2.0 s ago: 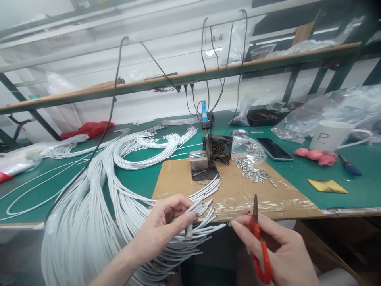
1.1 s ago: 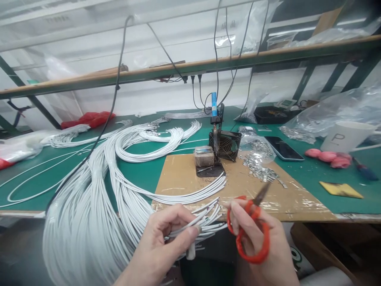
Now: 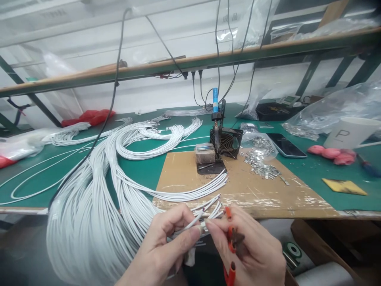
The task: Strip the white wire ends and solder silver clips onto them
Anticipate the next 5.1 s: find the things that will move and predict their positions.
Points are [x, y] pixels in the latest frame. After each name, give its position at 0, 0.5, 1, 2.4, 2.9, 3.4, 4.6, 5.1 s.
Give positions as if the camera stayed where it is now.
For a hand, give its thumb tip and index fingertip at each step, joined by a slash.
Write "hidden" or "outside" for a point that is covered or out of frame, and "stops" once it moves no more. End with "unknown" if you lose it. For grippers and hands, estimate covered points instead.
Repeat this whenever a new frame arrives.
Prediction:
red-handled scissors: [232, 242] [243, 229] [226, 249] [220, 244] [219, 245] [243, 224] [223, 243] [252, 229]
small bunch of white wires: [189, 228] [184, 224] [181, 225] [178, 221] [178, 221] [171, 222] [178, 223] [183, 220]
left hand: [204, 222]/[193, 239] [206, 217]/[198, 226] [204, 218]/[201, 229] [196, 212]/[196, 223] [195, 212]/[196, 222] [188, 209]/[190, 220] [198, 211]/[198, 220] [202, 210]/[202, 226]
right hand: [215, 218]/[213, 235] [217, 213]/[222, 232] [206, 240]/[233, 255] [211, 234]/[233, 251] [212, 228]/[227, 254] [229, 205]/[242, 235] [216, 235]/[233, 245] [230, 212]/[237, 230]

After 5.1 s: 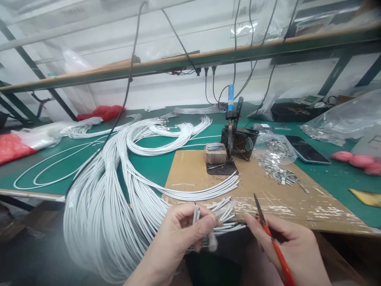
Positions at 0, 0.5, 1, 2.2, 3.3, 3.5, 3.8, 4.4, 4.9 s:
red-handled scissors: [269, 237] [267, 237] [256, 248] [267, 239] [261, 245] [263, 245] [270, 245] [335, 247] [340, 252]
small bunch of white wires: [196, 220] [201, 214] [205, 222] [209, 234] [216, 234] [217, 240] [217, 238] [197, 204] hidden
left hand: [218, 212]/[216, 229] [212, 210]/[209, 220] [222, 223]/[217, 233] [229, 235]/[216, 250] [235, 233]/[225, 243] [244, 239]/[223, 248] [244, 234]/[230, 247] [192, 197]/[191, 184] [203, 197]/[200, 191]
right hand: [244, 216]/[251, 236] [241, 218]/[253, 244] [231, 232]/[250, 255] [235, 219]/[235, 238] [229, 232]/[228, 227] [228, 232]/[228, 236] [242, 222]/[247, 234] [300, 227]/[319, 251] [302, 227]/[313, 249]

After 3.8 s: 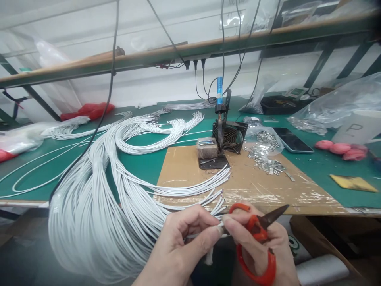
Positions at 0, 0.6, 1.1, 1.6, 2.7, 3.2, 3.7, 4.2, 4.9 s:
red-handled scissors: [256, 234] [314, 230] [319, 234] [326, 240] [261, 241] [255, 234] [257, 238] [261, 242] [242, 252]
small bunch of white wires: [205, 232] [189, 200] hidden hidden hidden hidden hidden hidden hidden
bunch of white wires: [205, 186] [205, 186] [205, 187] hidden [213, 212] [214, 210] [213, 213] stops
left hand: [230, 226]/[218, 240] [184, 193]/[182, 180] [195, 192]/[192, 186] unknown
right hand: [229, 215]/[235, 226] [284, 214]/[301, 234] [286, 214]/[296, 233] [295, 219]/[301, 234] [229, 227]/[228, 222] [223, 219]/[228, 223] [224, 221]/[228, 227] [232, 226]/[237, 237] [222, 232]/[248, 260]

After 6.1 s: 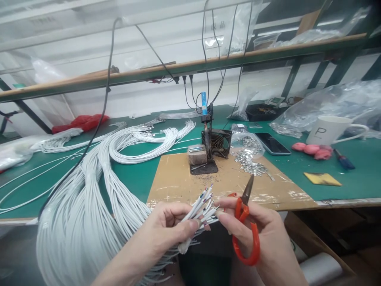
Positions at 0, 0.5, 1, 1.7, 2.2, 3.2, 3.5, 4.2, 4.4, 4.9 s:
red-handled scissors: [244, 218] [244, 230] [240, 230] [244, 221] [248, 218] [276, 224] [235, 238] [278, 214] [275, 215] [234, 252]
bunch of white wires: [194, 214] [193, 209] [194, 219] [188, 213] [189, 220] [180, 220] [180, 222] [173, 218] [175, 215] [180, 220]
left hand: [208, 223]/[212, 231] [205, 213]/[216, 215] [216, 221]/[208, 238] [204, 212]/[202, 225] [212, 219]/[208, 234] [202, 218]/[201, 244] [204, 220]/[199, 242] [198, 217]/[196, 234] [197, 212]/[197, 222] [202, 216]/[201, 227]
right hand: [217, 211]/[218, 207] [212, 217]/[219, 233] [209, 218]/[218, 226] [225, 202]/[240, 234] [226, 199]/[233, 229] [250, 212]/[247, 210] [214, 229]/[207, 231] [251, 204]/[251, 207] [250, 205]/[253, 205] [215, 241]/[242, 254]

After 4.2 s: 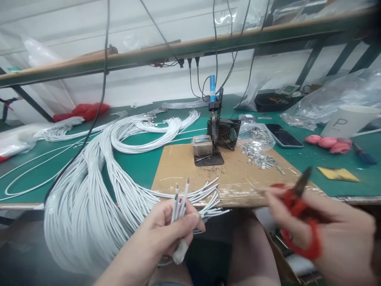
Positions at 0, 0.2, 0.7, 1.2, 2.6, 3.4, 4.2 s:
red-handled scissors: [295, 211] [289, 210] [242, 246] [237, 244] [233, 242] [283, 230] [238, 236]
bunch of white wires: [179, 211] [181, 208] [187, 213] [186, 215] [179, 208] [186, 209] [186, 220]
left hand: [207, 210]/[203, 228] [206, 206]/[204, 214] [212, 209]/[208, 220] [211, 212]/[206, 221] [201, 204]/[204, 221] [204, 211]/[209, 216] [212, 220]/[198, 229]
right hand: [263, 198]/[263, 201] [261, 199]/[263, 199] [222, 234]/[251, 248] [227, 237]/[250, 248] [230, 237]/[246, 247] [249, 211]/[266, 237] [211, 217]/[211, 229]

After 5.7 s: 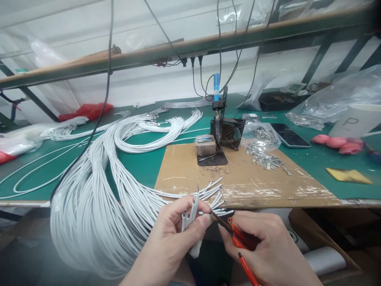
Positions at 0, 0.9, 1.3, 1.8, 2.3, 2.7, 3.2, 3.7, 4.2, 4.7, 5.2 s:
red-handled scissors: [238, 242] [243, 214] [248, 216] [277, 207] [253, 225] [288, 201] [268, 221] [258, 227] [250, 233] [246, 229] [267, 246]
bunch of white wires: [189, 218] [201, 220] [201, 221] [203, 224] [208, 229] [202, 227] [196, 219] [197, 219] [201, 223] [204, 227] [204, 219]
left hand: [212, 213]/[209, 219] [225, 226]/[221, 244] [222, 221]/[233, 230] [221, 223]/[221, 237] [227, 229]/[226, 243] [221, 224]/[222, 239] [213, 211]/[217, 221] [212, 213]/[215, 230] [218, 218]/[216, 235] [223, 221]/[218, 240] [224, 214]/[225, 231]
right hand: [230, 234]/[254, 244] [216, 212]/[212, 202] [215, 209]/[221, 220] [248, 190]/[267, 221] [219, 221]/[221, 229] [250, 189]/[257, 207] [235, 208]/[235, 210] [223, 218]/[223, 218] [228, 209]/[229, 224] [222, 209]/[235, 242] [238, 224]/[263, 249]

